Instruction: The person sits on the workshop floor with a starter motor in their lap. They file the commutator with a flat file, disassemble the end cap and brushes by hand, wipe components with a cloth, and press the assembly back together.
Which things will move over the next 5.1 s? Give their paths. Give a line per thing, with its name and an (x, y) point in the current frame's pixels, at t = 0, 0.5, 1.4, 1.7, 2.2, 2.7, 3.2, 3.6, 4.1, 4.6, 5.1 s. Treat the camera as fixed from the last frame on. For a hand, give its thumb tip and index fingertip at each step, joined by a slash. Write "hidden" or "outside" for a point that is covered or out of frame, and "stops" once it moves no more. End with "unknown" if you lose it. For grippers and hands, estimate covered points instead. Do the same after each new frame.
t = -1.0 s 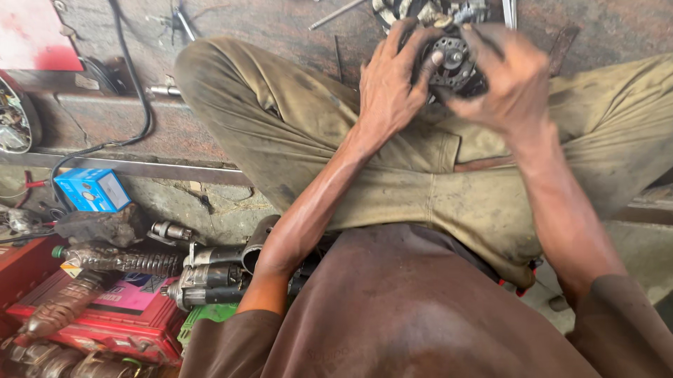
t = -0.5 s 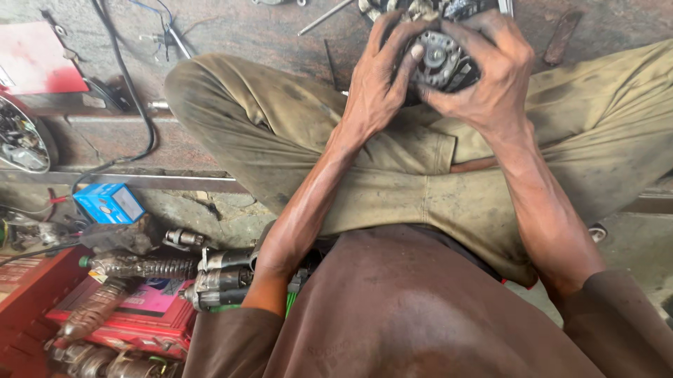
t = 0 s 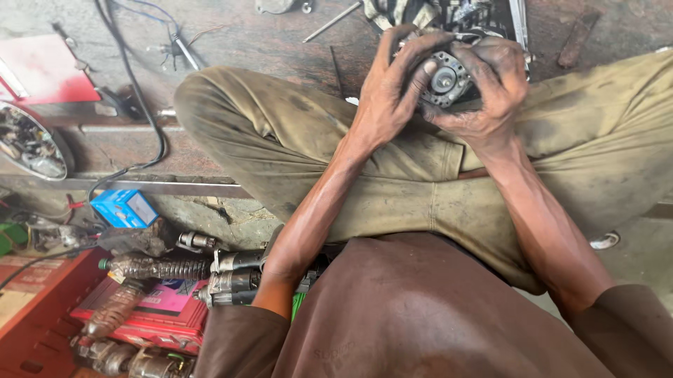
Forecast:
starter motor assembly: (442, 81) (433, 64) (426, 112) (428, 95) (427, 76) (426, 53) (429, 46) (427, 48) (420, 57) (415, 63) (425, 57)
left hand: (431, 66)/(438, 39) (431, 96)/(430, 22) (415, 148)/(442, 76) (419, 126)/(442, 58) (418, 106)/(439, 45) (410, 76)/(393, 21) (417, 53)/(404, 26) (414, 52)/(406, 27) (408, 66)/(402, 38) (401, 72)/(396, 37) (407, 62)/(410, 22)
right hand: (416, 101)/(458, 48) (427, 85)/(458, 26) (435, 134)/(457, 85) (428, 116)/(458, 59) (424, 108)/(453, 42) (416, 77)/(454, 15) (421, 70)/(456, 8) (417, 74)/(451, 13) (419, 88)/(446, 19) (412, 95)/(439, 29) (416, 86)/(451, 21)

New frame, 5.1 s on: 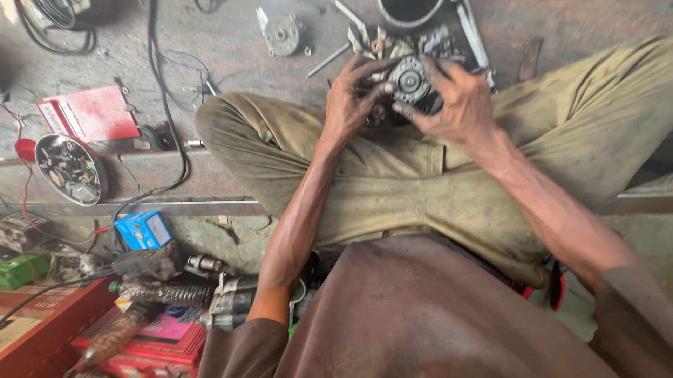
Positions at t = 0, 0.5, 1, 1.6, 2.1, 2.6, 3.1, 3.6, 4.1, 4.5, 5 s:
starter motor assembly: (407, 85) (411, 88) (422, 83) (428, 70) (426, 74) (421, 74) (419, 77) (424, 89) (417, 101) (415, 97) (418, 94)
left hand: (392, 90)/(391, 59) (396, 88)/(393, 64) (402, 113)/(403, 56) (425, 95)/(413, 38) (419, 109)/(407, 31) (409, 106)/(388, 33) (414, 105)/(401, 37) (420, 120)/(411, 53) (412, 122)/(404, 70) (404, 116)/(403, 65) (398, 95)/(402, 62)
right hand: (402, 110)/(424, 55) (425, 109)/(397, 61) (437, 108)/(418, 55) (436, 96)/(426, 42) (425, 103)/(420, 43) (437, 99)/(407, 54) (442, 96)/(403, 56) (436, 119)/(427, 61) (439, 119)/(418, 63) (435, 117)/(418, 64) (434, 114)/(419, 61)

